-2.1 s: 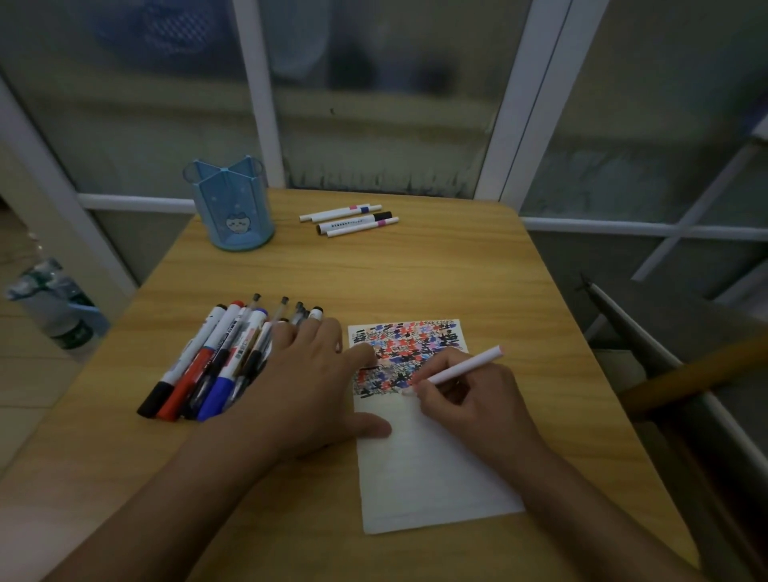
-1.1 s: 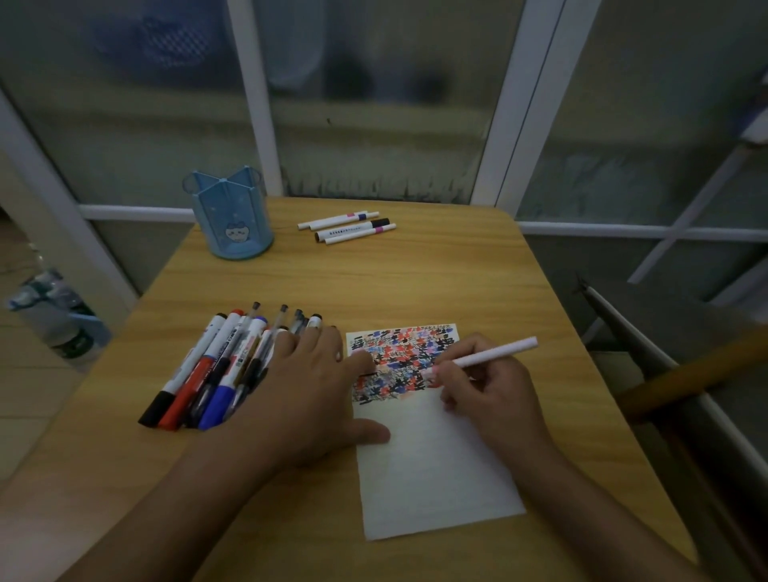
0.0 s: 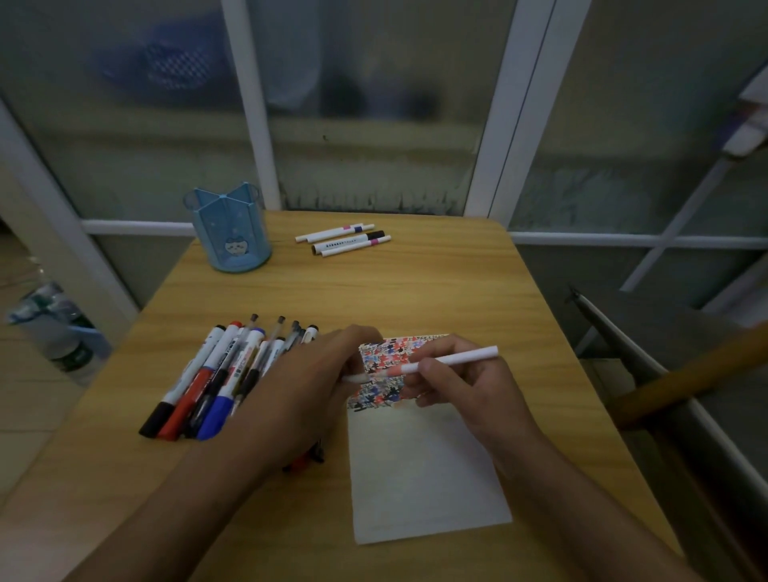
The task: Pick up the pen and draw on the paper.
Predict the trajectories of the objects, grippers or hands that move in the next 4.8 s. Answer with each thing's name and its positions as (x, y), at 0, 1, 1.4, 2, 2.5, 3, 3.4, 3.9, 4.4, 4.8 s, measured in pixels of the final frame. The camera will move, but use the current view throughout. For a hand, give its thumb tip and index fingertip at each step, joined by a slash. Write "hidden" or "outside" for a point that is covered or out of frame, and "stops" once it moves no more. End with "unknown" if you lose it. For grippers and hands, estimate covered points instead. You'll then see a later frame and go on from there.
thin white pen with peach band: (426, 365) (421, 364) (411, 357) (175, 329) outside (52, 384) (147, 391) (151, 399) stops
thin white pen with purple band: (356, 246) (356, 246) (356, 246) (356, 246) (356, 246) (356, 246) (356, 246) (350, 247) (357, 256) (375, 278)
left hand: (363, 373)/(385, 330) (373, 371)/(367, 376) (376, 371)/(374, 371) (175, 349)/(186, 306) outside (48, 397)/(65, 352) (147, 384)/(156, 346) (143, 357)/(162, 330) (185, 329)/(200, 303) (246, 312)/(265, 289)
right hand: (422, 362)/(414, 362) (409, 364)/(401, 360) (399, 360)/(392, 362) (324, 369)/(317, 369) (124, 367)/(117, 361) (143, 347)/(128, 348) (241, 344)/(228, 342) (352, 242)/(342, 238) (350, 249)/(345, 247) (368, 258)/(367, 260)

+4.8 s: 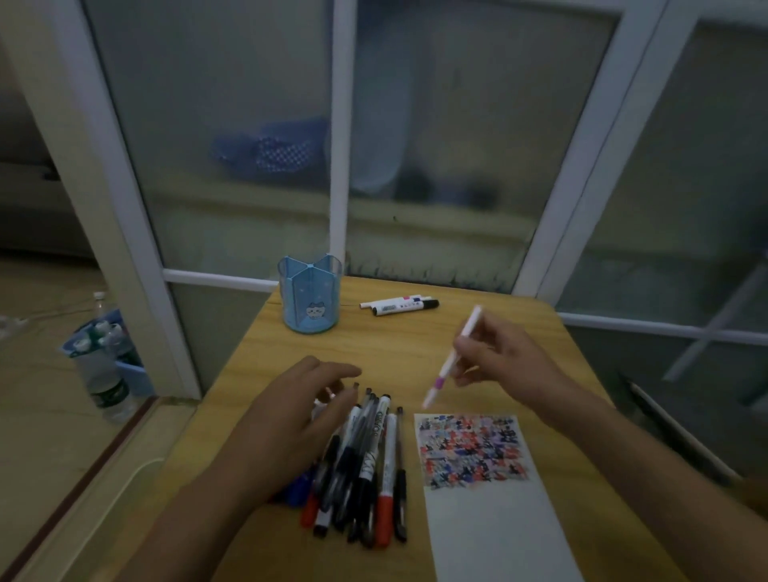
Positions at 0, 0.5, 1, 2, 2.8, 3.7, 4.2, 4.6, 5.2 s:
thin white pen with purple band: (454, 356) (522, 472) (555, 445) (548, 458) (535, 456) (537, 457) (538, 458) (537, 459) (535, 468)
left hand: (356, 385)/(369, 363) (522, 495)/(528, 504) (484, 501)/(477, 421) (468, 528)/(442, 430) stops
right hand: (459, 341)/(455, 342) (501, 458)/(509, 499) (541, 420)/(516, 456) (509, 466)/(503, 455) (500, 482)/(498, 478) (500, 481)/(499, 479) (501, 479)/(499, 479) (503, 483)/(504, 482) (500, 486)/(496, 485)

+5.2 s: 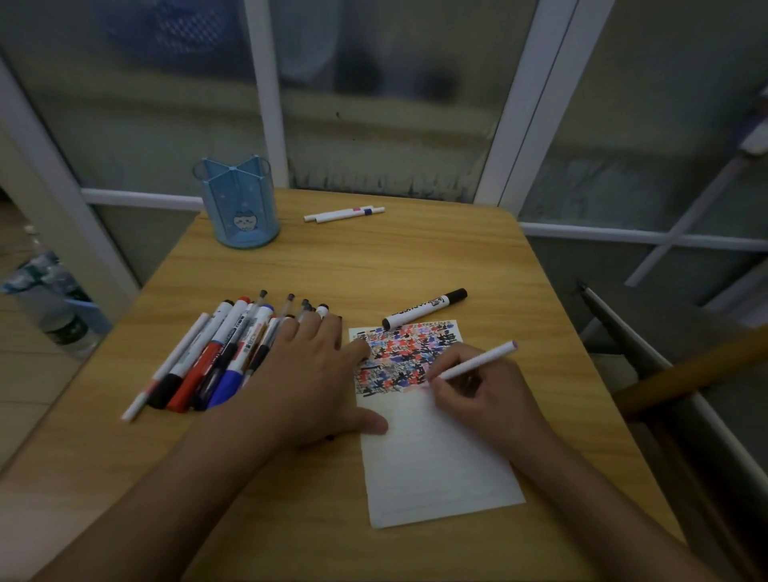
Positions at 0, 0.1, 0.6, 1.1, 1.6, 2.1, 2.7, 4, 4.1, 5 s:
thin white pen with purple band: (472, 365) (478, 354) (501, 324) (453, 342) (445, 345) (426, 339) (254, 336) (252, 353) stops
thick white marker with black cap: (425, 308) (425, 308) (425, 308) (425, 308) (425, 308) (425, 308) (424, 310) (420, 324) (417, 333) (507, 338)
left hand: (394, 420)/(376, 337) (394, 421)/(376, 336) (367, 339)/(409, 270) (393, 358)/(404, 321) (404, 348)/(385, 356) (386, 363)/(380, 351) (263, 345)/(280, 339) (402, 357)/(409, 311) (410, 359)/(427, 318) (407, 415)/(396, 342)
right hand: (432, 382)/(427, 380) (437, 371)/(433, 369) (469, 325)/(464, 320) (446, 335)/(430, 338) (435, 341)/(417, 338) (416, 336)/(399, 340) (445, 301)/(433, 289) (419, 326)/(412, 320) (414, 336)/(412, 333) (494, 321)/(459, 339)

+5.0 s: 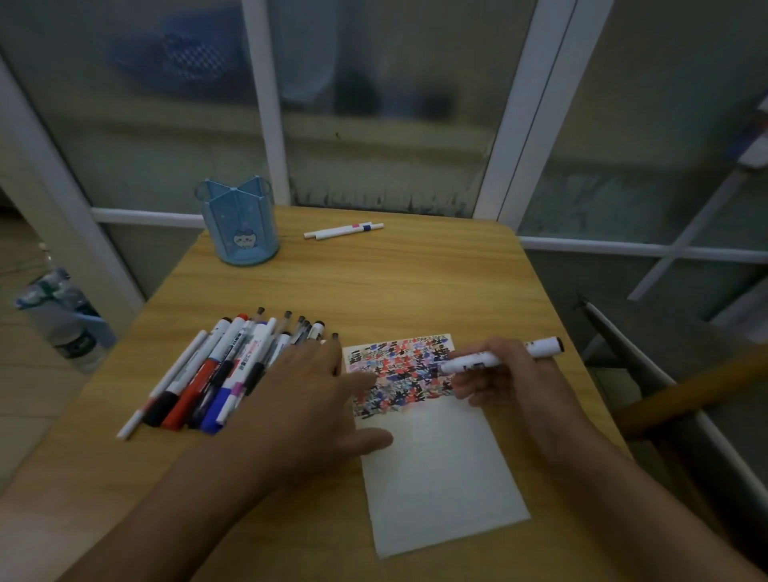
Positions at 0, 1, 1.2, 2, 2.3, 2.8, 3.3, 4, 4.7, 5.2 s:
thick white marker with black cap: (500, 356) (481, 377) (481, 378) (483, 378) (487, 377) (495, 368) (475, 342) (424, 363) (429, 353) (271, 320)
left hand: (399, 435)/(390, 360) (396, 456)/(383, 369) (398, 456)/(383, 368) (399, 455)/(383, 370) (400, 452)/(383, 369) (399, 454)/(385, 370) (367, 369)/(399, 296) (385, 373)/(393, 349) (386, 364)/(378, 361) (259, 353)/(266, 345)
right hand: (488, 339)/(452, 357) (438, 394)/(436, 389) (439, 395)/(439, 390) (440, 396)/(442, 395) (442, 393)/(448, 394) (446, 386)/(451, 388) (452, 338)/(433, 337) (412, 362)/(409, 361) (410, 350)/(404, 355) (261, 310)/(276, 331)

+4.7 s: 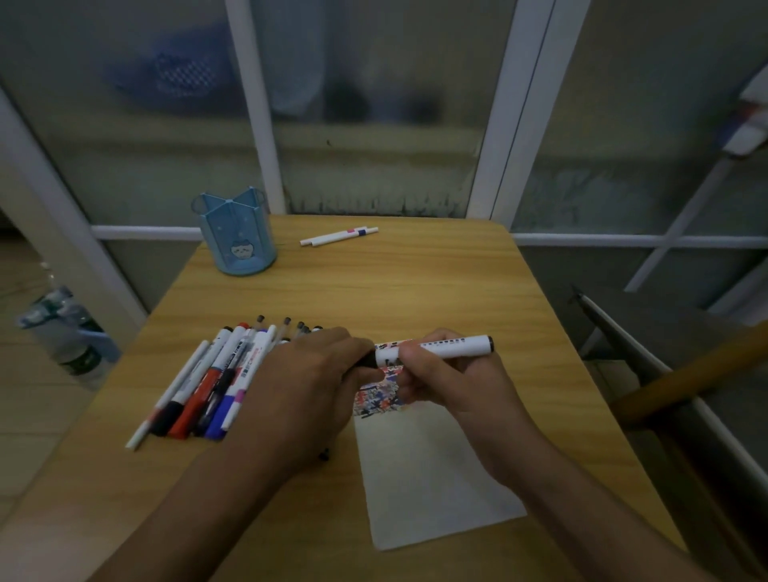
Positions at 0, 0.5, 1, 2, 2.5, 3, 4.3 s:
thick white marker with black cap: (422, 352) (275, 323) outside hidden hidden hidden hidden
thin white pen with blue band: (346, 236) (346, 236) (346, 236) (346, 236) (346, 236) (337, 236) (317, 229)
thin white pen with pink band: (332, 235) (332, 235) (332, 235) (332, 235) (332, 235) (332, 235) (312, 225)
left hand: (381, 364)/(375, 361) (257, 359)/(264, 350) outside (68, 356)/(80, 341) (236, 333)/(249, 314) (230, 318)/(241, 303) (184, 292)/(204, 286)
right hand: (405, 349)/(400, 354) (257, 317)/(274, 336) (131, 361)/(124, 351) (249, 324)/(234, 323) (367, 268)/(360, 258) (346, 229)/(337, 226) (319, 228)/(317, 227)

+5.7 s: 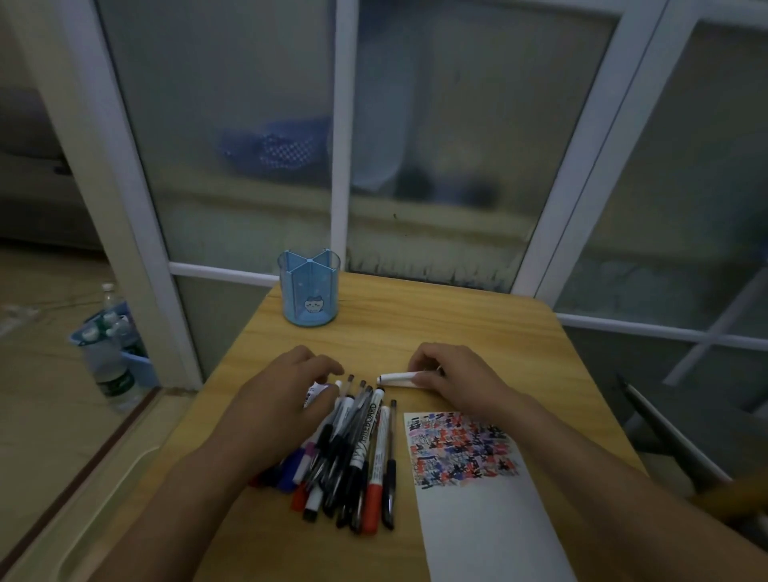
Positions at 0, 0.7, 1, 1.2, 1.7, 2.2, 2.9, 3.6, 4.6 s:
thin white pen with blue band: (414, 378) (461, 377) (535, 425) (539, 397) (509, 419) (524, 440) (556, 451) (538, 455) (538, 459)
thin white pen with pink band: (410, 374) (421, 387) stops
left hand: (339, 379)/(350, 362) (385, 386)/(396, 367) (409, 406)/(420, 378) (420, 392)/(430, 376) (491, 421)/(499, 428) (507, 434)/(510, 446) (473, 517)/(466, 432) stops
right hand: (413, 375)/(410, 373) (458, 377)/(454, 371) (534, 406)/(524, 404) (548, 390)/(537, 391) (511, 395)/(507, 420) (523, 413)/(506, 452) (540, 434)/(516, 447) (501, 472)/(497, 470) (500, 476)/(499, 474)

